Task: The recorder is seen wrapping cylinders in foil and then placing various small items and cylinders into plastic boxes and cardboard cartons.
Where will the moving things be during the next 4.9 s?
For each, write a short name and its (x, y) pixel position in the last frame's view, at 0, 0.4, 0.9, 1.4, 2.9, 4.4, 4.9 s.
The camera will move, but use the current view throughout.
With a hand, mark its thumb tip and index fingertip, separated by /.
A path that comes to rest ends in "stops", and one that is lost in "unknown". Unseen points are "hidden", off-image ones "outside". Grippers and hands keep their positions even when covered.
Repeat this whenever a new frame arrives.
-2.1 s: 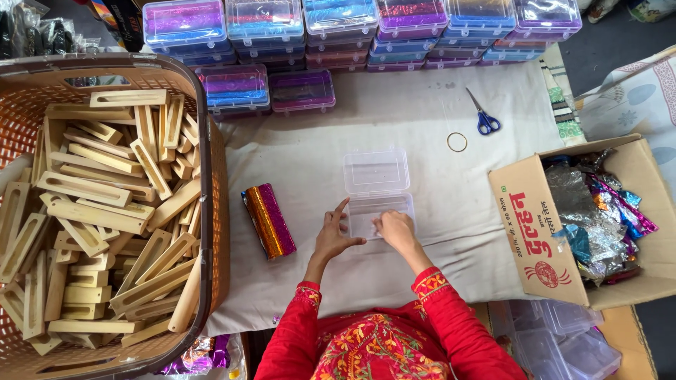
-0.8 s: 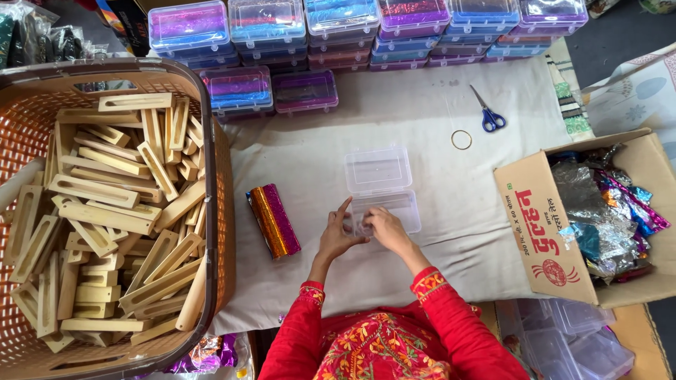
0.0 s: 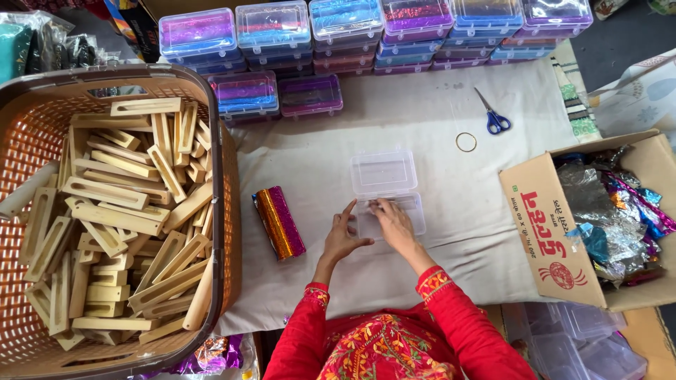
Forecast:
small pale pink cloth: (374, 205) (392, 224) (374, 209) (478, 198) stops
orange foil-wrapped cylinder: (274, 225) (274, 225) (274, 225) (274, 225) (271, 218) (401, 222) (404, 221)
left hand: (374, 244)/(354, 199) (374, 244)/(355, 199) (374, 243)/(357, 200) (376, 242)/(359, 199) (295, 228)/(256, 220) (388, 232)/(390, 212) (388, 229)/(394, 211)
right hand: (384, 219)/(372, 206) (395, 217)/(398, 214) (387, 208)/(389, 209) (422, 214)/(440, 196) (400, 221)/(422, 194) (430, 210)/(426, 201) (421, 219)/(423, 206)

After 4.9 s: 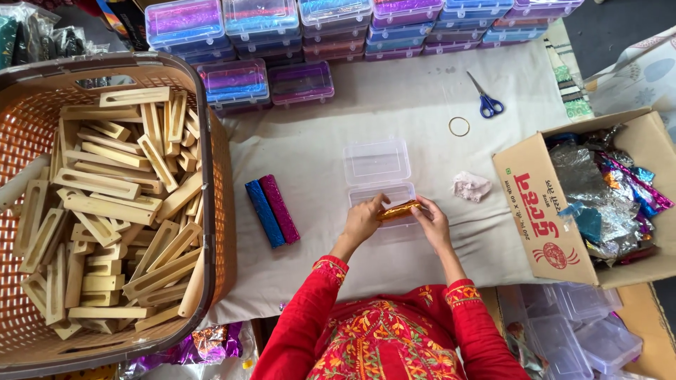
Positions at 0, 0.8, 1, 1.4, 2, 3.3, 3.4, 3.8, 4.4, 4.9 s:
magenta foil-wrapped cylinder: (280, 208) (280, 208) (280, 208) (280, 208) (280, 208) (303, 210) (313, 209) (313, 209) (324, 225) (363, 224)
left hand: (380, 220)/(386, 201) (386, 230)/(385, 211) (384, 231)/(386, 212) (385, 230)/(384, 210) (311, 224)/(306, 216) (306, 224)/(290, 205) (314, 227)/(301, 208) (319, 223)/(305, 210) (325, 227)/(317, 217) (358, 227)/(355, 215)
right hand: (413, 208)/(416, 196) (407, 214)/(418, 190) (396, 232)/(396, 202) (399, 230)/(398, 211) (416, 229)/(434, 203) (410, 233)/(433, 203) (410, 233)/(433, 203) (409, 233)/(433, 203) (412, 215)/(432, 200) (374, 230)/(366, 229)

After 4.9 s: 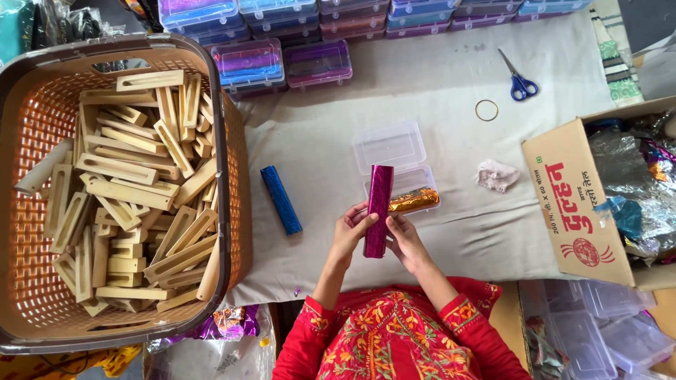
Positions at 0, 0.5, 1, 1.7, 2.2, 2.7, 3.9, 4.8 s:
magenta foil-wrapped cylinder: (378, 211) (392, 210) (391, 211) (369, 214) (375, 213) (400, 190) (400, 192) (396, 196)
left hand: (374, 216)/(371, 202) (386, 218)/(386, 198) (387, 224)/(386, 208) (379, 215)/(371, 205) (376, 212)/(362, 198) (382, 204)/(378, 187) (375, 199)/(378, 190) (317, 202)/(312, 192)
right hand: (390, 218)/(382, 217) (400, 216)/(379, 214) (407, 216)/(393, 215) (386, 223)/(391, 213) (394, 222)/(393, 211) (415, 191)/(414, 181) (422, 188)/(420, 178) (446, 200)/(443, 188)

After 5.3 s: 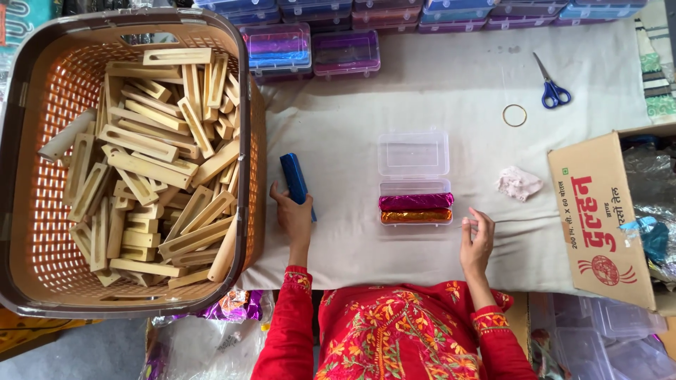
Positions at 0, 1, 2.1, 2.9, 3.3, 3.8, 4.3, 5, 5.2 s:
blue foil-wrapped cylinder: (298, 186) (406, 202) (394, 212) (411, 185) stops
left hand: (310, 196)/(275, 183) (402, 215)/(381, 189) (387, 221)/(383, 198) (392, 196)/(390, 181) (392, 196)/(392, 180) (393, 195)/(393, 179) (380, 189)/(378, 176) stops
right hand: (464, 219)/(471, 208) (425, 215)/(407, 214) (408, 230)/(412, 226) (429, 194)/(432, 183) (430, 194)/(433, 183) (442, 189)/(442, 175) (442, 187)/(443, 175) (446, 187)/(446, 177) (448, 186)/(446, 177)

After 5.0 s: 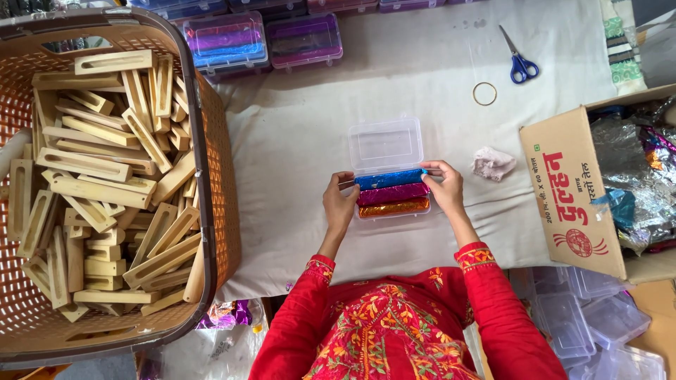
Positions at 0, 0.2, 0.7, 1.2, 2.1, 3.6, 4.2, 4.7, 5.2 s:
left hand: (357, 185)/(351, 176) (357, 185)/(350, 176) (357, 185)/(351, 177) (357, 185)/(353, 178) (360, 198)/(356, 180) (361, 199)/(352, 184) (359, 199)/(354, 187) (359, 198)/(357, 189) (357, 198)/(346, 183)
right hand: (423, 176)/(423, 166) (426, 175)/(423, 165) (423, 173)/(420, 165) (430, 176)/(426, 167) (427, 189)/(428, 173) (427, 188)/(428, 176) (426, 188)/(427, 166) (431, 186)/(430, 177) (425, 163)/(424, 150)

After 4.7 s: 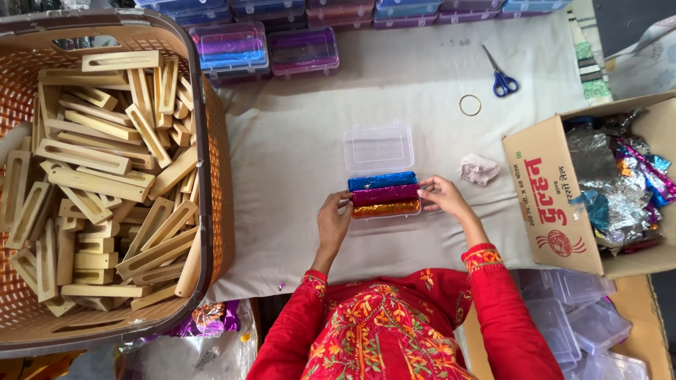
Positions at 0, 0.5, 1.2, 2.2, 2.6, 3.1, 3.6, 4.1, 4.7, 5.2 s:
clear plastic box with hinged lid: (382, 174) (381, 178) (385, 194) (380, 184) (377, 179) stops
small pale pink cloth: (478, 169) (478, 169) (478, 169) (478, 169) (478, 169) (471, 163) (394, 189) (374, 185) (361, 181) (358, 172)
orange foil-wrapped cylinder: (386, 209) (386, 209) (386, 209) (375, 204) (373, 203) (361, 184) stops
magenta foil-wrapped cylinder: (384, 195) (384, 195) (384, 195) (378, 185) (376, 181) (382, 177) stops
blue foil-wrapped cylinder: (381, 182) (381, 182) (381, 182) (379, 170) (373, 165) stops
left hand: (351, 202)/(349, 194) (349, 203)/(338, 189) (353, 201)/(346, 196) (351, 191)/(337, 178) (355, 198)/(336, 178) (369, 206)/(352, 179) (366, 209)/(352, 181) (359, 209)/(344, 180) (357, 210)/(343, 182) (357, 209)/(346, 185)
right hand: (419, 193)/(419, 186) (414, 172)/(412, 159) (416, 182)/(412, 170) (410, 170)/(413, 157) (404, 167)/(410, 153) (469, 164)/(484, 148) (402, 202)/(404, 189) (382, 201)/(380, 189) (363, 199)/(362, 185) (362, 191)/(361, 172)

